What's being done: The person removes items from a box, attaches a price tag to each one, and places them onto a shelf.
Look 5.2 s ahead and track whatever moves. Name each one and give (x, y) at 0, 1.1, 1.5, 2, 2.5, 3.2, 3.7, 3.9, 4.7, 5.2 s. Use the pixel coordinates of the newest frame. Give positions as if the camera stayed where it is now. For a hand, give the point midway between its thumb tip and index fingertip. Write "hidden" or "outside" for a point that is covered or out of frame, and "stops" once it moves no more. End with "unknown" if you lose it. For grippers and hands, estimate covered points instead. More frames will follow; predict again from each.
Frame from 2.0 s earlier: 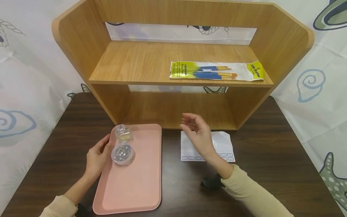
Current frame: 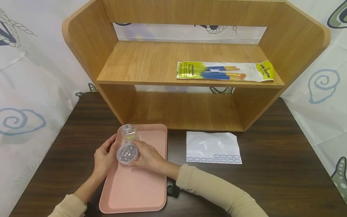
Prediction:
clear round jar of silver pins: (128, 154) (133, 152) (138, 149) (172, 148) (197, 165) (204, 171) (204, 172) stops
right hand: (126, 153) (129, 151) (136, 148) (171, 149) (197, 165) (203, 171) (203, 172) (204, 173) (204, 173) (213, 157)

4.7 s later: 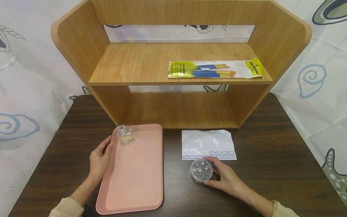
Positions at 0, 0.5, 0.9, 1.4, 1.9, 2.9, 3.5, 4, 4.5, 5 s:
left hand: (108, 140) (108, 140) (107, 140) (107, 140) (108, 140) (130, 135) (175, 135) (178, 137) stops
right hand: (199, 170) (208, 155) (226, 137) (226, 137) (225, 136) (226, 136) stops

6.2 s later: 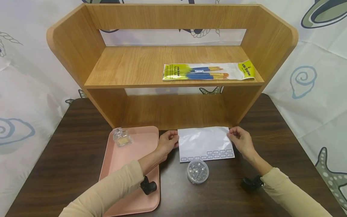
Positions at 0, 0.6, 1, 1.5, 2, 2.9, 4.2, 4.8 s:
white sheet of price labels: (205, 144) (205, 143) (205, 138) (203, 132) (199, 127) (195, 131) stops
small blue-bordered price sticker: (210, 153) (209, 151) (207, 147) (204, 142) (199, 137) (195, 140) (192, 141) (188, 144)
left hand: (174, 135) (174, 134) (172, 133) (180, 139) (191, 144) stops
right hand: (223, 133) (223, 133) (224, 132) (224, 129) (222, 126) (217, 131) stops

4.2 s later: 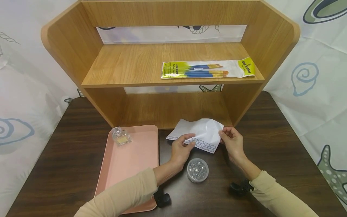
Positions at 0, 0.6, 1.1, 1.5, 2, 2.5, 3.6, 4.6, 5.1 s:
white sheet of price labels: (196, 134) (195, 133) (201, 134) (205, 141) stops
small blue-bordered price sticker: (192, 140) (187, 143) (193, 148) (185, 143) (186, 144) (190, 143) (198, 169) hidden hidden
left hand: (191, 139) (191, 141) (189, 148) (180, 144) (181, 143) (185, 143) (190, 169) (188, 180) (188, 177)
right hand: (216, 132) (216, 132) (222, 131) (225, 134) (226, 134) (217, 132) (198, 168) (197, 179) (198, 177)

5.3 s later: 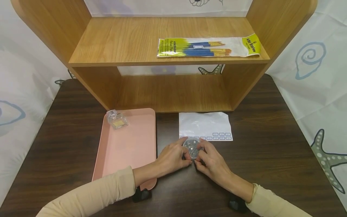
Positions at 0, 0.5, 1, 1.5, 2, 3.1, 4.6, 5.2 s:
left hand: (185, 162) (185, 162) (183, 160) (183, 159) (183, 158) (183, 154) (186, 150) (186, 149)
right hand: (195, 161) (195, 159) (194, 158) (194, 158) (194, 158) (194, 156) (206, 131) (253, 78)

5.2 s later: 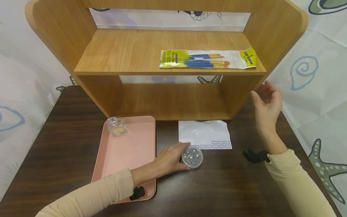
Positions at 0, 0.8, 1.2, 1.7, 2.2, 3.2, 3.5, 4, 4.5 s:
clear round jar of silver pins: (192, 157) (192, 157) (192, 158) (193, 144) (192, 129) (195, 111) stops
left hand: (185, 156) (186, 157) (186, 157) (187, 144) (187, 129) (190, 110) stops
right hand: (251, 88) (244, 85) stops

